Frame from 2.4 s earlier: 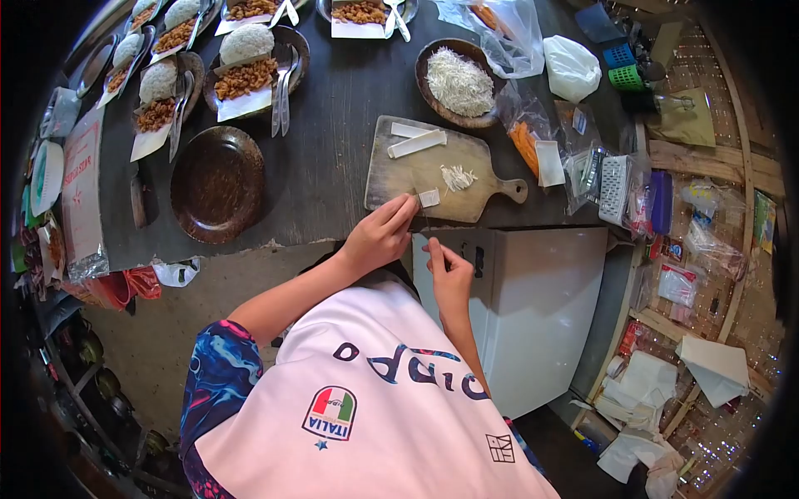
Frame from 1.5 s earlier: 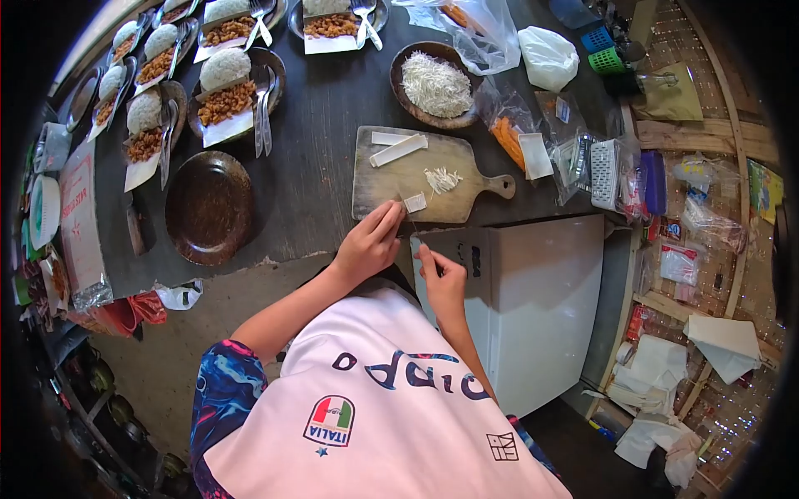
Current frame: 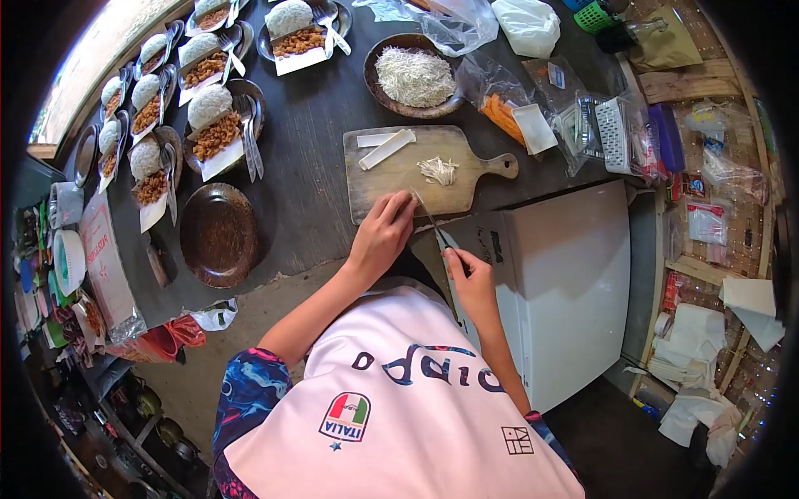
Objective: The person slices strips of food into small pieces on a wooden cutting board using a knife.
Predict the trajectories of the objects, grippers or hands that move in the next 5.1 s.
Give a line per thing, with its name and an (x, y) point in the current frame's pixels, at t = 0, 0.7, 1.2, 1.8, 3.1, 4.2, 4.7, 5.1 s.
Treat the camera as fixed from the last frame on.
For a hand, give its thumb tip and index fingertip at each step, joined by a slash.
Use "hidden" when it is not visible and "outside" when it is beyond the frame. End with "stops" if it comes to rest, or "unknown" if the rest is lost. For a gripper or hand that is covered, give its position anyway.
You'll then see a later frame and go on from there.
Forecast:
small kitchen knife: (438, 233) (436, 224) (433, 223) (434, 226) (436, 232) (427, 221) (429, 228) (429, 229)
right hand: (446, 252)/(448, 253) (447, 243)/(445, 250) (443, 240)/(442, 244) (440, 241)/(443, 244) (442, 243)/(440, 253) (436, 233)/(439, 236) (441, 246)/(444, 248) (440, 244)/(443, 245)

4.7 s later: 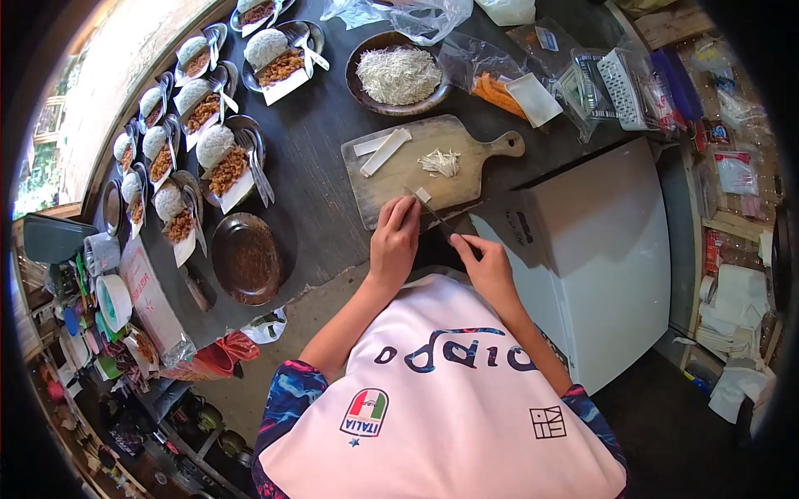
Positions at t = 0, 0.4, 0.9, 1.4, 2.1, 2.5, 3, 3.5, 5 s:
small kitchen knife: (441, 222) (441, 223) (431, 211) (438, 221) (433, 216) (426, 210) (435, 223) (427, 212) (433, 226)
right hand: (454, 239)/(461, 239) (453, 237)/(459, 236) (443, 228)/(450, 229) (450, 237)/(457, 236) (441, 230)/(449, 232) (439, 227)/(447, 228) (444, 236)/(449, 238) (440, 229)/(443, 231) (442, 237)/(445, 240)

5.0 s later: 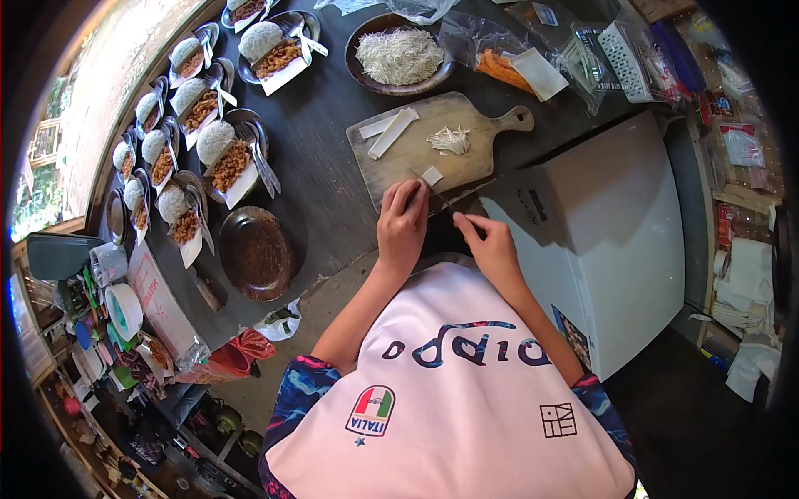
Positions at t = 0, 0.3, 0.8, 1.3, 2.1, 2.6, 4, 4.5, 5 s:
small kitchen knife: (447, 206) (447, 206) (437, 196) (448, 207) (436, 195) (446, 207) (440, 202) (439, 204) (431, 196)

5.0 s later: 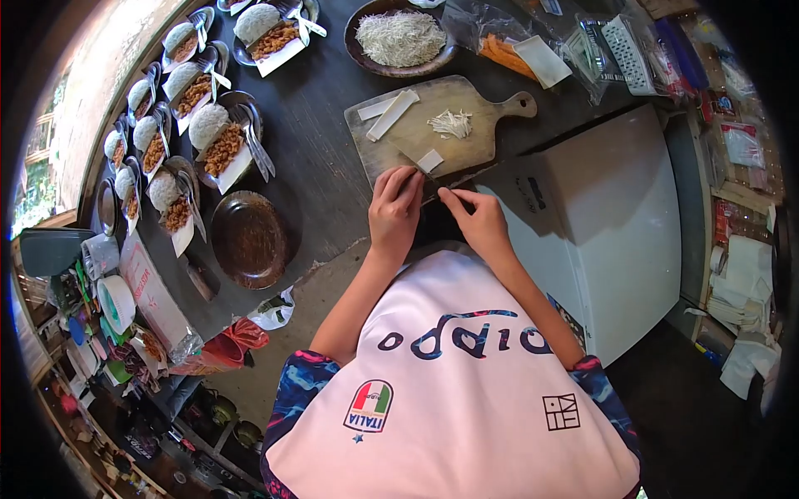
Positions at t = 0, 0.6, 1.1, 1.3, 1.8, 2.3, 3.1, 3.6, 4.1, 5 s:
small kitchen knife: (431, 180) (434, 183) (443, 194) (432, 183) (440, 191) (431, 182) (430, 182) (431, 182) (427, 179) (474, 165)
left hand: (420, 187)/(421, 176) (420, 186)/(420, 175) (418, 184)/(418, 174) (418, 186)/(418, 176) (417, 185)/(417, 174) (417, 187)/(417, 177) (418, 185)/(416, 177) (416, 185)/(412, 177) (415, 186)/(413, 176) (379, 163)/(371, 148)
right hand: (445, 198)/(453, 198) (444, 196)/(451, 195) (453, 203)/(457, 205) (445, 198)/(452, 198) (448, 202)/(453, 207) (441, 194)/(444, 203) (441, 195)/(443, 210) (439, 193)/(441, 208) (438, 197)/(437, 212) (484, 176)/(480, 193)

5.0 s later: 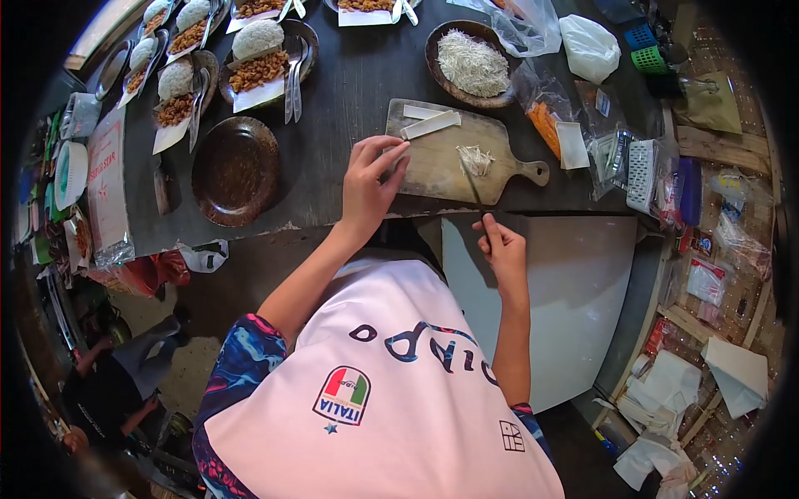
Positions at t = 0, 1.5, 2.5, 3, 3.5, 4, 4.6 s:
small kitchen knife: (479, 203) (460, 208) (454, 201) (453, 198) (455, 199) (455, 200) (454, 194)
white food strip: (429, 125) (430, 127) (421, 176) (418, 175) (413, 175) stops
left hand: (405, 162)/(408, 145) (425, 152)/(423, 146) (430, 208)/(445, 176) stops
right hand: (485, 217)/(472, 229) (466, 226)/(457, 219) (450, 243)/(456, 207) (450, 242)/(456, 204) stops

